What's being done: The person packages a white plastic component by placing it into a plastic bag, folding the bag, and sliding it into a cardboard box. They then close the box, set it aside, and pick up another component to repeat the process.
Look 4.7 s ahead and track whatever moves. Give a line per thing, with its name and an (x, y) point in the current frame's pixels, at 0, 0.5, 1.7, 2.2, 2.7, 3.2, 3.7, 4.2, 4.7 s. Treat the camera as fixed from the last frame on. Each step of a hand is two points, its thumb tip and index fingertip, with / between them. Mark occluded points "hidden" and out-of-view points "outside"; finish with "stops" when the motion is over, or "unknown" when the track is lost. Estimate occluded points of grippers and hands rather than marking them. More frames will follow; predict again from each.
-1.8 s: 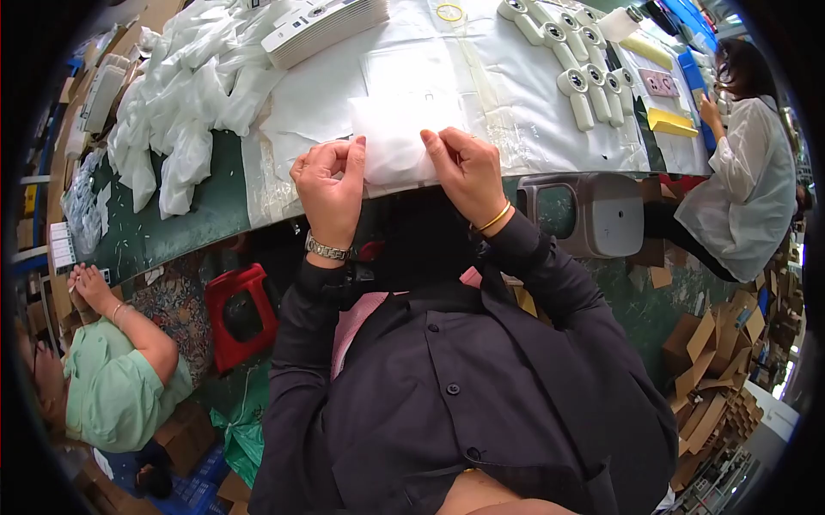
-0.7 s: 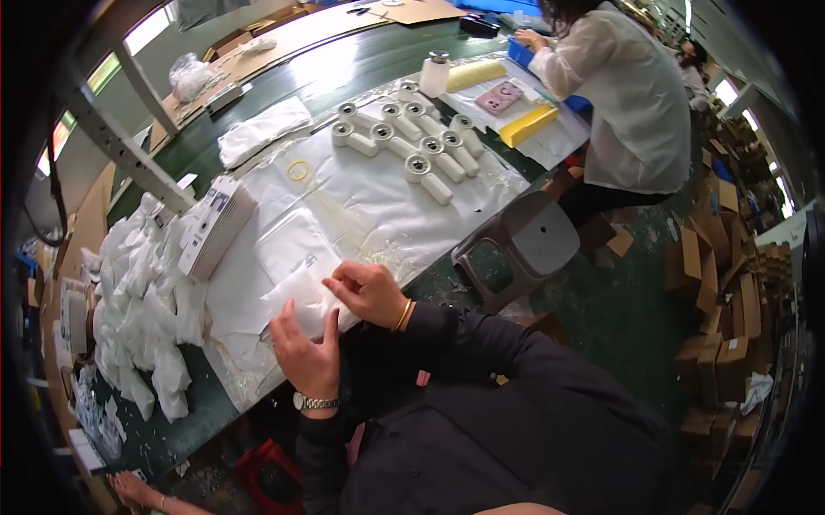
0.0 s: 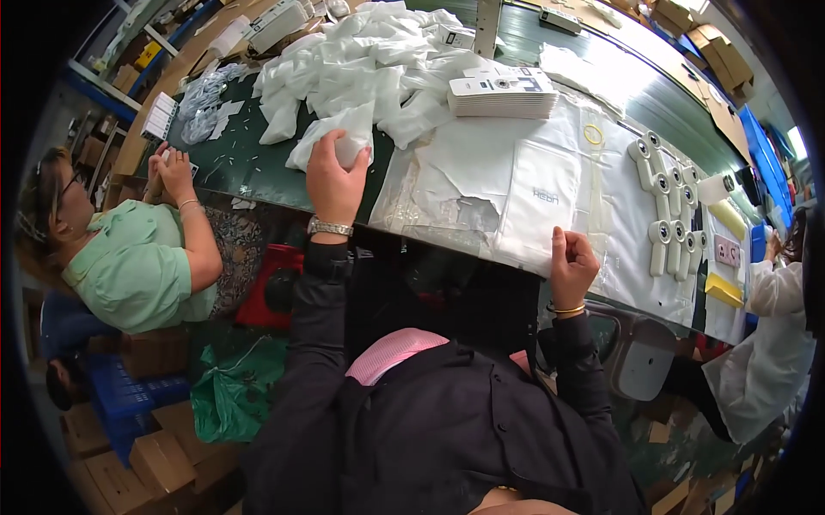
white handheld fan: (659, 245) (659, 245) (633, 243) (616, 252) (578, 247) (549, 248) (547, 255) (540, 266) (544, 251)
left hand: (365, 151)/(339, 130) (357, 157)/(361, 122) (463, 211)/(474, 181) (494, 248)/(505, 226) (513, 243)/(520, 227) (524, 232)/(519, 223) (524, 221)/(517, 217) (537, 231)/(531, 223) (510, 261)/(509, 223)
right hand: (556, 230)/(557, 240) (556, 232)/(557, 241) (635, 253)/(641, 239) (599, 260)/(613, 250) (565, 273)/(587, 253) (538, 276)/(566, 256) (539, 281)/(569, 261) (524, 292)/(561, 247) (530, 277)/(555, 248)

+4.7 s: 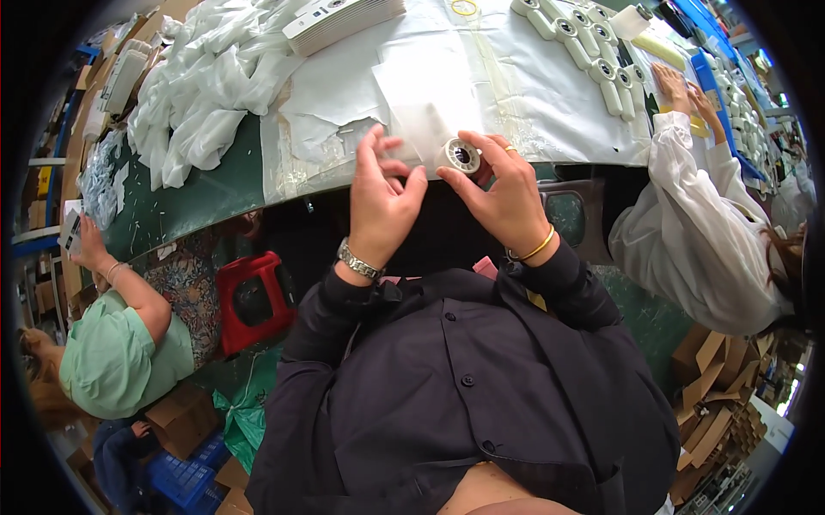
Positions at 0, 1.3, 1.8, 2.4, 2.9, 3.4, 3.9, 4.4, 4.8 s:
white handheld fan: (449, 142) (422, 123) (430, 109) (415, 99) (421, 93) (419, 101) (417, 107) stops
frosted plastic bag: (425, 109) (419, 108) (421, 114) (420, 122) (430, 122) (428, 131) stops
left hand: (419, 168)/(400, 131) (428, 163)/(437, 173) (426, 171)/(434, 183) (394, 180)/(400, 187) (404, 183)/(408, 195) (402, 177)/(403, 194) (398, 178)/(400, 200) (401, 179)/(406, 195) (397, 179)/(399, 195)
right hand: (447, 175)/(461, 133) (440, 157)/(441, 117) (462, 124)/(452, 85) (473, 170)/(469, 162) (497, 191)/(498, 192) (454, 185)/(459, 180) (411, 197)/(418, 187) stops

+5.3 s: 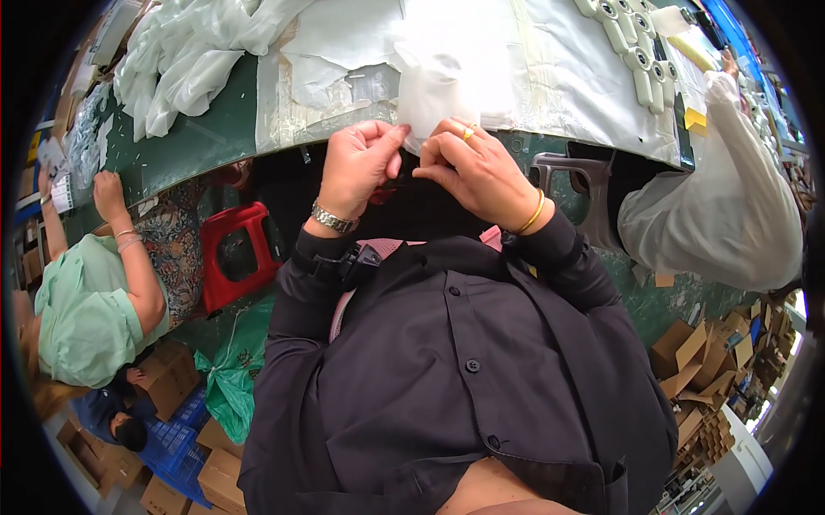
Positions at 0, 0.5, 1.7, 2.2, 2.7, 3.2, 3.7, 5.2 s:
white handheld fan: (436, 62) (429, 68) (436, 84) (433, 87) (422, 76) (283, 51) (177, 141) (184, 133)
frosted plastic bag: (438, 85) (428, 98) (436, 88) (432, 91) (422, 79) (285, 47) (177, 141) (184, 133)
white handheld fan: (616, 34) (616, 34) (616, 34) (616, 34) (616, 34) (616, 34) (616, 34) (472, 93)
left hand: (408, 131)/(408, 149) (378, 145)/(380, 155) (411, 89)/(402, 91) (404, 79)/(390, 96) (442, 91)/(402, 53) (299, 64)/(279, 60) (200, 126)/(172, 157) (395, 73)/(450, 103)
right hand: (424, 166)/(437, 160) (556, 132)/(566, 127) (461, 92)/(469, 95) (455, 81)/(471, 92) (488, 73)/(493, 63) (495, 76)/(494, 68) (483, 80)/(484, 72) (460, 120)/(444, 86)

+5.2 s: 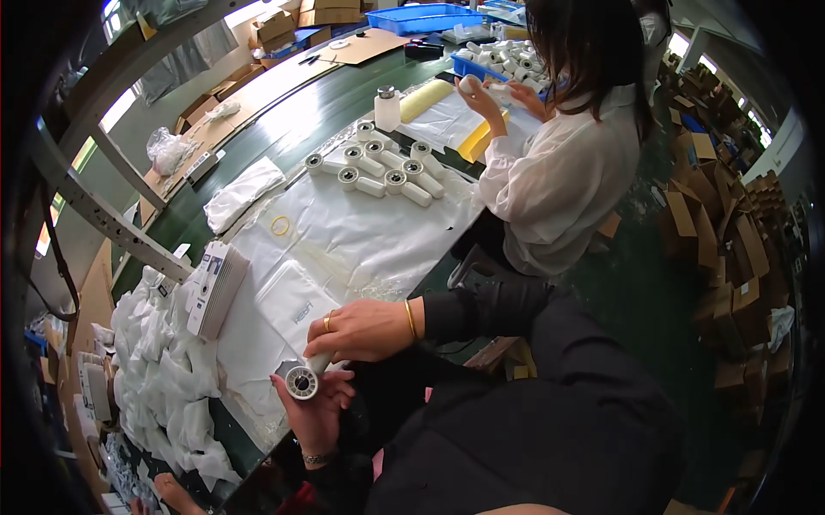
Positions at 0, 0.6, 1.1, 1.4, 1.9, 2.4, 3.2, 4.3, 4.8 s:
white handheld fan: (311, 370) (309, 366) (347, 323) (338, 340) (339, 342) (344, 360) (329, 347) (312, 343) (299, 331)
frosted plastic bag: (302, 309) (302, 309) (302, 309) (302, 309) (304, 322) (306, 322) (306, 329) (302, 336) (299, 335)
left hand: (287, 369)/(328, 357) (312, 379)/(302, 346) (314, 366)/(309, 362) (330, 350)/(322, 346) (331, 348)/(325, 349) (319, 341)/(315, 341) (327, 357)/(308, 339) (341, 372)/(351, 370) (330, 377)/(342, 380)
right hand: (340, 362)/(313, 355) (341, 392)/(316, 366) (369, 343)/(348, 319) (367, 355)/(341, 332) (371, 356)/(343, 337) (381, 366)/(348, 354) (359, 366)/(327, 331) (344, 354)/(320, 327) (331, 334)/(308, 314)

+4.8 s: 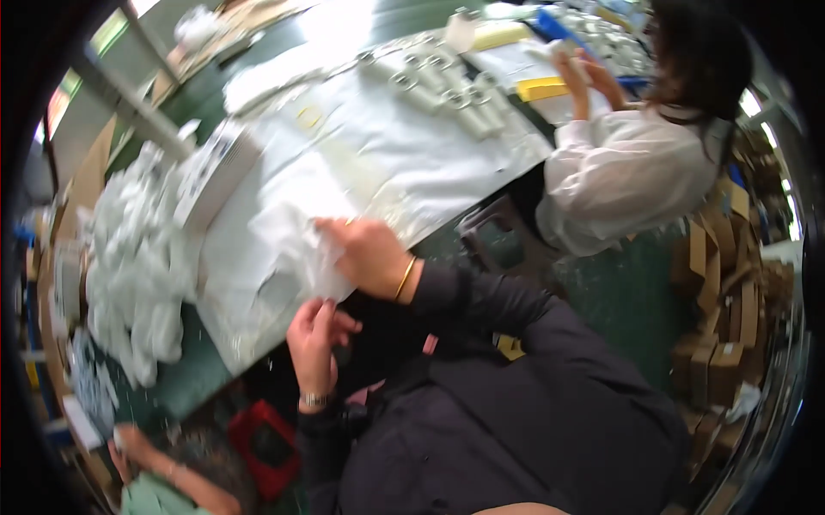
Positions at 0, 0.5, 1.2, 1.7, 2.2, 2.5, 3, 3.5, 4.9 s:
white handheld fan: (307, 242) (307, 230) (310, 237) (306, 246) (306, 243) (303, 248) (304, 248) (307, 247) (306, 261)
frosted plastic bag: (303, 245) (306, 244) (324, 260) (321, 265) (319, 259) (317, 263) (318, 260) (317, 258) (309, 279)
left hand: (327, 300)/(339, 307) (322, 305)/(335, 326) (328, 301)/(338, 318) (326, 303)/(337, 321) (321, 305)/(332, 320) (318, 308)/(329, 323) (320, 307)/(331, 320) (324, 308)/(333, 322) (312, 306)/(310, 289)
right hand: (339, 251)/(319, 222) (351, 266)/(337, 234) (382, 278)/(375, 266) (352, 306)/(348, 299) (341, 323)/(343, 313) (340, 321)/(345, 307) (341, 330)/(344, 317) (340, 323)/(343, 311) (358, 288)/(334, 281)

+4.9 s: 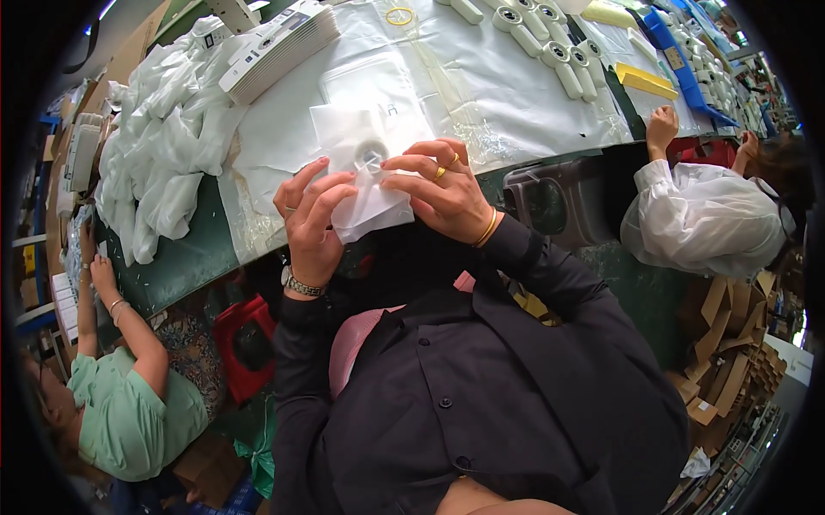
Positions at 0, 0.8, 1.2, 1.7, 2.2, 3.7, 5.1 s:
white handheld fan: (365, 149) (356, 140) (366, 143) (346, 137) (157, 253) stops
frosted plastic bag: (361, 170) (354, 141) (365, 142) (346, 137) (157, 253) stops
white handheld fan: (562, 68) (562, 68) (562, 68) (562, 68) (562, 68) (512, 95) (457, 98)
white handheld fan: (583, 72) (583, 72) (583, 72) (583, 72) (583, 72) (538, 88) (479, 86)
white handheld fan: (518, 30) (518, 30) (518, 30) (518, 30) (518, 30) (518, 30) (512, 83)
white handheld fan: (532, 18) (532, 18) (532, 18) (532, 18) (532, 18) (532, 18) (525, 60)
left hand: (350, 203)/(355, 184) (328, 164)/(323, 178) (349, 162)/(320, 149) (355, 157)/(322, 142) (178, 239)/(160, 258) (276, 193)/(269, 182) (281, 194)/(278, 185)
right hand: (405, 197)/(384, 181) (382, 143)/(399, 157) (384, 143)/(404, 152) (442, 117)/(436, 96) (438, 119)/(433, 109) (515, 109)/(531, 103) (503, 94)/(515, 78)

